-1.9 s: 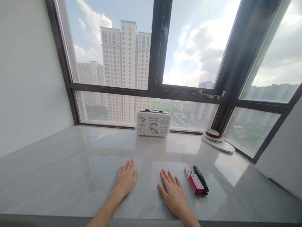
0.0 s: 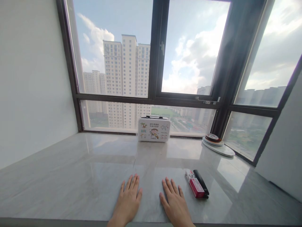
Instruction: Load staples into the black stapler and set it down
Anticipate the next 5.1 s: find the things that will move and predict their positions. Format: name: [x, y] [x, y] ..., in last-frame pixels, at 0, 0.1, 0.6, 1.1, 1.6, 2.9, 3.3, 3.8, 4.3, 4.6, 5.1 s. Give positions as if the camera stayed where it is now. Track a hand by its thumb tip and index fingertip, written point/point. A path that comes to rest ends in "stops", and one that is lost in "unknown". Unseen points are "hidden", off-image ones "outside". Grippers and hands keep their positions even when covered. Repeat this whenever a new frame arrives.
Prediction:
black stapler: [201, 183] [201, 183] [201, 183] [201, 183] [201, 183] [173, 184] [173, 185] [171, 185] [159, 183] [155, 180] [163, 183]
pink staple box: [198, 185] [198, 185] [198, 185] [198, 185] [198, 185] [141, 176] [128, 180] [124, 186] stops
pink staple box: hidden hidden hidden hidden hidden [142, 179] [137, 174] stops
pink staple box: hidden hidden hidden hidden hidden [148, 185] [148, 185] [150, 183] [156, 195] stops
left hand: [141, 191]/[140, 177] [141, 191]/[140, 178] [141, 190]/[140, 177] [140, 189]/[139, 176] [141, 188]/[140, 176] [143, 177]/[143, 171] [131, 180]/[130, 176] [152, 183]/[151, 175] [158, 209]/[159, 188] [151, 207]/[153, 186] [147, 203]/[149, 194]

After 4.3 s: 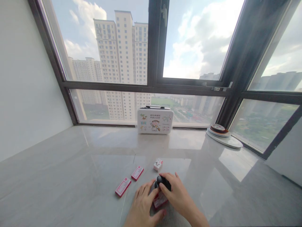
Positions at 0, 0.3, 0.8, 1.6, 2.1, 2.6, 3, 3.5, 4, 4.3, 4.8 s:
pink staple box: [160, 201] [160, 201] [160, 201] [159, 197] [155, 199] [154, 199] [156, 200] [161, 198] stops
strip of staples: hidden hidden hidden hidden hidden [154, 185] [156, 201] hidden hidden hidden hidden
left hand: [163, 214]/[162, 189] [154, 211]/[156, 187] [149, 207]/[152, 197] [151, 206]/[151, 196] [151, 205]/[151, 195] [151, 207]/[151, 195] [149, 208]/[149, 195] [152, 194]/[151, 201] [156, 193]/[157, 190] [157, 194]/[157, 193] [163, 210]/[164, 202]
right hand: [162, 185]/[158, 176] [158, 172]/[156, 172] [173, 189]/[174, 201] [166, 191]/[169, 199] [158, 185]/[158, 185] [153, 185]/[153, 187] [160, 201]/[158, 200] [169, 192]/[173, 201] [182, 175]/[180, 173] [161, 179]/[162, 176] [159, 185]/[160, 179]

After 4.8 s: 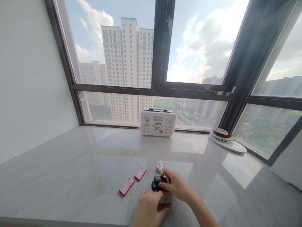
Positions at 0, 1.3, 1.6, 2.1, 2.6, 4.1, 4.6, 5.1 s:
black stapler: [161, 183] [177, 190] [175, 187] [137, 182] [128, 178] stops
pink staple box: [141, 173] [150, 165] [154, 166] [127, 171] [119, 167] [119, 170] stops
pink staple box: [166, 200] [156, 180] hidden hidden hidden [120, 185] stops
small white box: [161, 166] [161, 166] [161, 168] [133, 172] [124, 168] stops
left hand: [166, 211]/[167, 202] [158, 178]/[157, 163] [162, 177]/[162, 169] [131, 183]/[134, 174] [121, 178]/[126, 170] unknown
right hand: [162, 186]/[163, 180] [174, 186]/[174, 189] [174, 181]/[171, 180] [137, 180]/[135, 175] [128, 177]/[129, 171] [172, 183]/[169, 183] stops

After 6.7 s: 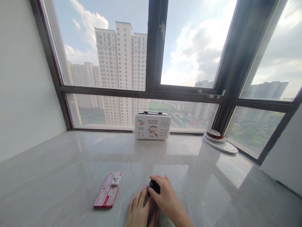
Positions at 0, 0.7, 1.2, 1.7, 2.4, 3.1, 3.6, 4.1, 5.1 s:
black stapler: [154, 191] [161, 185] [161, 185] [161, 185] [161, 185] [161, 186] [162, 187] [164, 188] [157, 190]
pink staple box: [111, 197] [132, 204] [153, 211] [157, 208] [159, 207] [155, 213] stops
strip of staples: hidden hidden hidden [156, 208] [163, 204] [155, 188] [151, 190] hidden hidden
left hand: [151, 211]/[153, 194] [128, 200]/[126, 186] [145, 222]/[150, 203] [149, 215]/[151, 196] [151, 204]/[150, 198] [148, 196]/[148, 192] [148, 198]/[148, 195] [149, 198]/[148, 193] [153, 219]/[164, 210]
right hand: [153, 190]/[149, 178] [188, 185]/[184, 182] unknown

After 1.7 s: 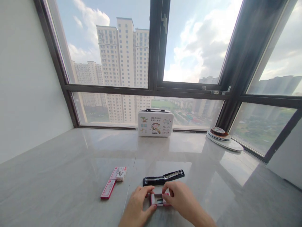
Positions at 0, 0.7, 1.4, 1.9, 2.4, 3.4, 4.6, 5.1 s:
black stapler: [163, 179] [163, 179] [164, 180] [165, 181] [166, 183] [160, 184] [162, 191] [162, 191]
pink staple box: [108, 189] [108, 189] [108, 189] [108, 189] [108, 189] [108, 189] [113, 196] [154, 198]
strip of staples: [159, 201] [166, 197] [158, 182] [155, 184] hidden hidden hidden hidden
left hand: [152, 207]/[154, 189] [154, 197]/[153, 191] [152, 190]/[151, 186] [151, 192]/[151, 188] [152, 191]/[151, 187] [157, 210]/[167, 202] [116, 197]/[114, 184] [151, 213]/[156, 188]
right hand: [167, 195]/[166, 194] [172, 204]/[171, 194] [157, 185]/[155, 184] [156, 185]/[154, 184] [176, 181]/[174, 186] [161, 185]/[161, 181] [166, 188]/[166, 183] [164, 191]/[164, 184]

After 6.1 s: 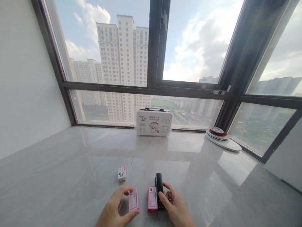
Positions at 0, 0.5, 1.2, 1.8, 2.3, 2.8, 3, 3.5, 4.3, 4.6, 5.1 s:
black stapler: [159, 190] [160, 191] [160, 191] [159, 191] [198, 187] [215, 190] [215, 190] [215, 190] [215, 190] [215, 190] [213, 187]
pink staple box: [134, 199] [153, 196] [152, 196] [152, 196] [192, 192] [211, 194] stops
small white box: [122, 175] [122, 175] [145, 181] [151, 180] [185, 177] [200, 179] stops
left hand: [135, 209]/[134, 190] [151, 193]/[146, 176] [145, 176]/[142, 187] [150, 176]/[147, 193] [186, 176]/[183, 190] [195, 182]/[194, 188] [170, 181]/[170, 185] [140, 196]/[142, 181] stops
right hand: [161, 191]/[161, 184] [162, 192]/[165, 182] [158, 212]/[154, 193] [157, 214]/[153, 195] [197, 206]/[191, 195] [222, 205]/[218, 186] [216, 196]/[213, 180] [160, 194]/[160, 178] [160, 195]/[160, 179] [162, 194]/[161, 179] [216, 187]/[212, 186]

